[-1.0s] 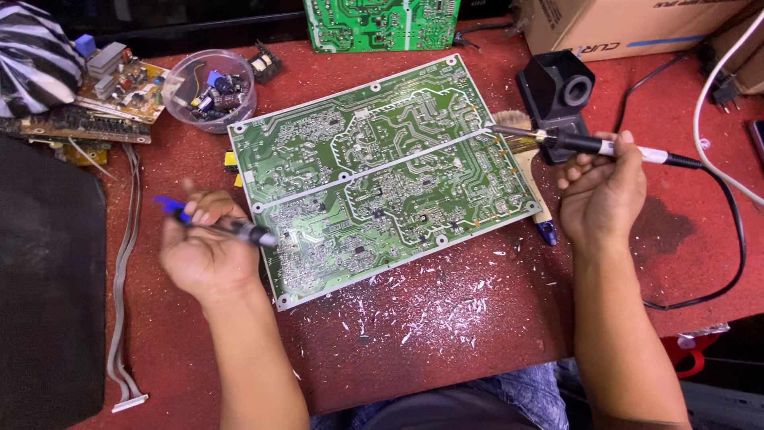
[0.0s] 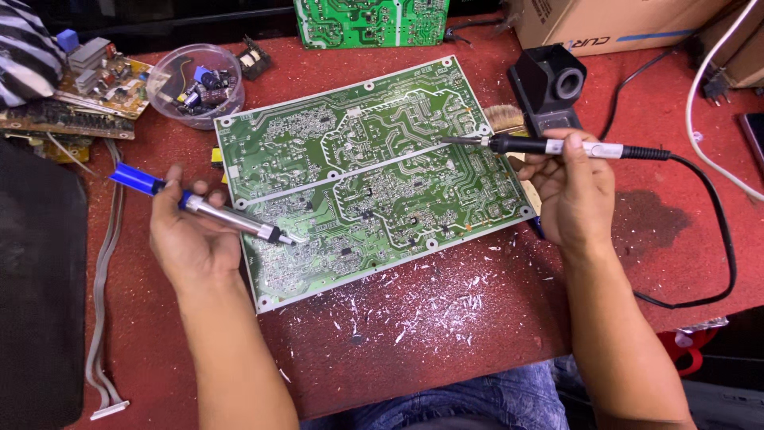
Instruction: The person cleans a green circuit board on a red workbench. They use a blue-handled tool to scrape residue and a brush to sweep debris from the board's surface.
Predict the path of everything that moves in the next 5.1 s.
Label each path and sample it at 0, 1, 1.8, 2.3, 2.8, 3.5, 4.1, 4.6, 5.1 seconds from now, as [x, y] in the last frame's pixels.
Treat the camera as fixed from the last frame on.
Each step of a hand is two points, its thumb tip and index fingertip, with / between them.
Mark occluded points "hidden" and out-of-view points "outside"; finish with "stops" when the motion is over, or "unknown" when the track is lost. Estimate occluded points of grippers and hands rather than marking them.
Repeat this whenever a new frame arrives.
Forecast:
blue and silver desoldering pump: [203, 207] [227, 197] [239, 184] [242, 184] [292, 190] [312, 191] [311, 192] [314, 191] [357, 209]
black and white soldering iron: [552, 147] [518, 196] [516, 190] [512, 199] [514, 204] [513, 208] [516, 217] [515, 217] [540, 203]
left hand: [176, 183]/[177, 171] [223, 180]/[203, 159] [244, 176]/[220, 149] [246, 177]/[224, 149] [294, 185]/[284, 150] [321, 186]/[308, 151] [319, 187]/[308, 150] [323, 188]/[312, 152] [382, 215]/[380, 196]
right hand: [577, 139]/[551, 132] [516, 192]/[497, 191] [518, 180]/[503, 181] [517, 187]/[506, 194] [519, 194]/[508, 199] [519, 196]/[508, 199] [514, 206]/[506, 208] [515, 207]/[505, 208] [550, 192]/[539, 195]

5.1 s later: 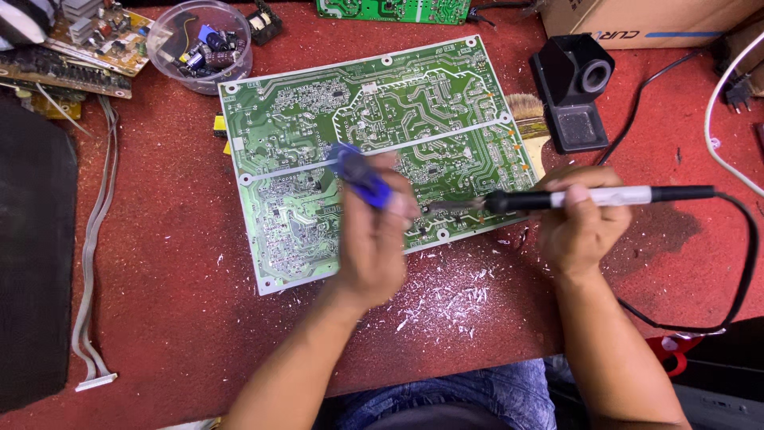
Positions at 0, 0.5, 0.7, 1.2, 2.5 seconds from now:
blue and silver desoldering pump: [375, 191] [257, 196] [261, 196] [282, 181] [307, 175]
black and white soldering iron: [561, 199] [549, 195] [539, 198] [532, 200] [521, 207]
left hand: [402, 199]/[400, 179] [152, 188]/[272, 214] [187, 169]/[277, 203] [247, 163]/[274, 138] [276, 164]/[308, 144]
right hand: [573, 189]/[559, 191] [557, 180]/[543, 187] [545, 186]/[533, 192] [535, 187]/[520, 192] [519, 198]/[508, 199]

